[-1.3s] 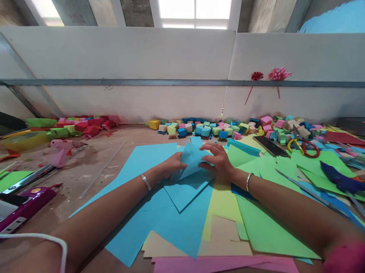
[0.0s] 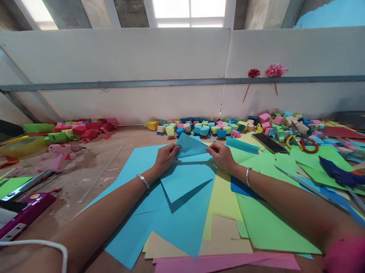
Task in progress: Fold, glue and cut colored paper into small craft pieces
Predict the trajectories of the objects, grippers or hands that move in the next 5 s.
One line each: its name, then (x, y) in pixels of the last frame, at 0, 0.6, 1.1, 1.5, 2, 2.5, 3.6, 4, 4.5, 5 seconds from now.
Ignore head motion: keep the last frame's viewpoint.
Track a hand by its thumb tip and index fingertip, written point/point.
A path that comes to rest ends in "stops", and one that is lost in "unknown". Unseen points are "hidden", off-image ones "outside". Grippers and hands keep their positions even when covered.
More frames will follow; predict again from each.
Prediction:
light blue origami paper square: (190, 147) (191, 148) (190, 146) (191, 145) (199, 155) (204, 150) (206, 148) (207, 148) (194, 175) (186, 165)
left hand: (180, 147)/(174, 155) (180, 147)/(175, 155) (178, 146)/(173, 154) (179, 145)/(175, 154) (192, 155)/(189, 159) (184, 146)/(187, 153) (194, 155)/(191, 151) (194, 155)/(191, 157) (200, 154)/(197, 159) (187, 146)/(183, 151)
right hand: (207, 148)/(209, 152) (209, 147)/(206, 147) (206, 149)/(206, 142) (206, 150)/(205, 144) (205, 148)/(202, 148) (213, 137)/(213, 141) (218, 137)/(215, 139) (218, 136)/(216, 138) (201, 155)/(202, 162) (203, 165)/(212, 163)

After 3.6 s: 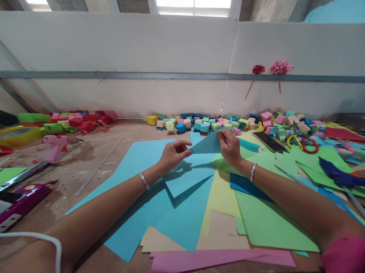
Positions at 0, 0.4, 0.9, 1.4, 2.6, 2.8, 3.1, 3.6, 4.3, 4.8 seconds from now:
light blue origami paper square: (206, 145) (207, 145) (193, 171) (186, 161) (186, 166) (185, 168) (183, 170) (183, 170) (183, 173) (183, 176)
left hand: (194, 152)/(191, 147) (194, 151)/(191, 153) (200, 151)/(197, 155) (187, 142)/(182, 146) (186, 155)/(183, 158) (186, 156)/(184, 158) (186, 157)/(184, 159) (186, 157)/(184, 159) (185, 162)/(190, 166) (191, 180)/(192, 167)
right hand: (219, 134)/(216, 136) (219, 132)/(217, 135) (201, 152)/(201, 158) (203, 161)/(212, 160) (209, 164)/(206, 163) (205, 164)/(197, 164) (201, 171)/(186, 162) (205, 173)/(190, 175) (201, 175)/(192, 181) (199, 177)/(194, 186)

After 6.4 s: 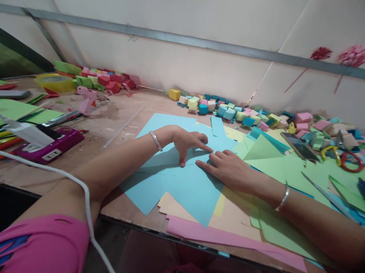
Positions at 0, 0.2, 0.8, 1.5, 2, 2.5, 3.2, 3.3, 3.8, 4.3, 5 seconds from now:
light blue origami paper square: (202, 154) (204, 154) (206, 151) (203, 152) (204, 153) (203, 152) (210, 134) (220, 129) (218, 130) (218, 133) (215, 138)
left hand: (182, 168)/(213, 152) (182, 168)/(212, 152) (181, 167)/(212, 153) (179, 165)/(210, 151) (179, 164)/(211, 153) (185, 161)/(208, 151) (200, 118)/(200, 125) (201, 120)/(201, 127) (205, 124)/(207, 118) (209, 124)/(208, 113) (213, 128)/(212, 128)
right hand: (214, 170)/(200, 163) (221, 167)/(217, 167) (238, 160)/(237, 167) (198, 171)/(192, 165) (187, 184)/(180, 166) (206, 160)/(201, 153) (233, 140)/(228, 144) (242, 132)/(237, 133) (234, 134)/(232, 136) (230, 135)/(229, 137) (236, 129)/(223, 140)

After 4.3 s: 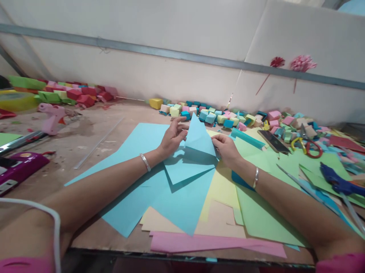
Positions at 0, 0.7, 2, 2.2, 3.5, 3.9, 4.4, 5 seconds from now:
light blue origami paper square: (199, 139) (196, 144) (198, 151) (197, 145) (197, 140) (200, 139) (201, 143) (200, 144)
left hand: (189, 132)/(188, 121) (193, 135)/(193, 134) (186, 154)/(192, 155) (183, 130)/(187, 132) (193, 137)/(198, 137) (194, 139)/(191, 130) (193, 137)/(192, 136) (191, 135)/(188, 138)
right hand: (211, 140)/(211, 142) (214, 134)/(205, 145) (208, 161)/(202, 157) (213, 150)/(205, 146) (212, 139)/(219, 146) (213, 138)/(221, 145) (216, 134)/(218, 135) (217, 134)/(218, 139)

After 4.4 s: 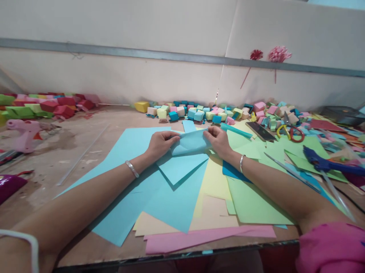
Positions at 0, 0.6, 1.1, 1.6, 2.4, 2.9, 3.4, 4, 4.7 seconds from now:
light blue origami paper square: (190, 143) (189, 144) (188, 147) (187, 152) (190, 153) (192, 153) (191, 154) (190, 155) (193, 153)
left hand: (181, 138)/(180, 137) (179, 135)/(177, 139) (179, 139)/(178, 141) (177, 149)/(177, 150) (191, 146)/(188, 150) (193, 160)/(188, 150) (188, 168)/(196, 151) (188, 168)/(194, 155) (187, 167)/(198, 151)
right hand: (204, 132)/(206, 133) (204, 132)/(206, 136) (203, 135)/(204, 140) (200, 144)/(201, 147) (200, 145)/(201, 147) (200, 145)/(201, 147) (200, 146)/(202, 148) (189, 162)/(196, 159) (211, 149)/(205, 149)

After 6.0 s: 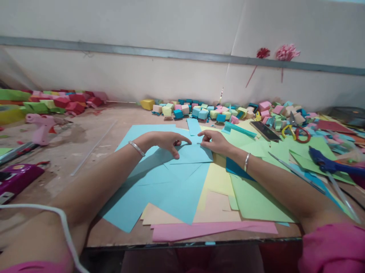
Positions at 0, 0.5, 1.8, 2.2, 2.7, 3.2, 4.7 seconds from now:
light blue origami paper square: (192, 152) (197, 133) (194, 131) (195, 136) (196, 130) (199, 130) (191, 145)
left hand: (179, 159)/(191, 144) (178, 114)/(187, 130) (174, 114)/(179, 112) (190, 132)/(190, 131) (183, 120)/(190, 124) (190, 129)/(191, 128) (187, 142)/(188, 138)
right hand: (202, 144)/(198, 136) (215, 124)/(213, 120) (212, 133)/(209, 133) (203, 141)/(201, 138) (206, 134)/(208, 137) (205, 132)/(207, 130) (207, 135)/(204, 135)

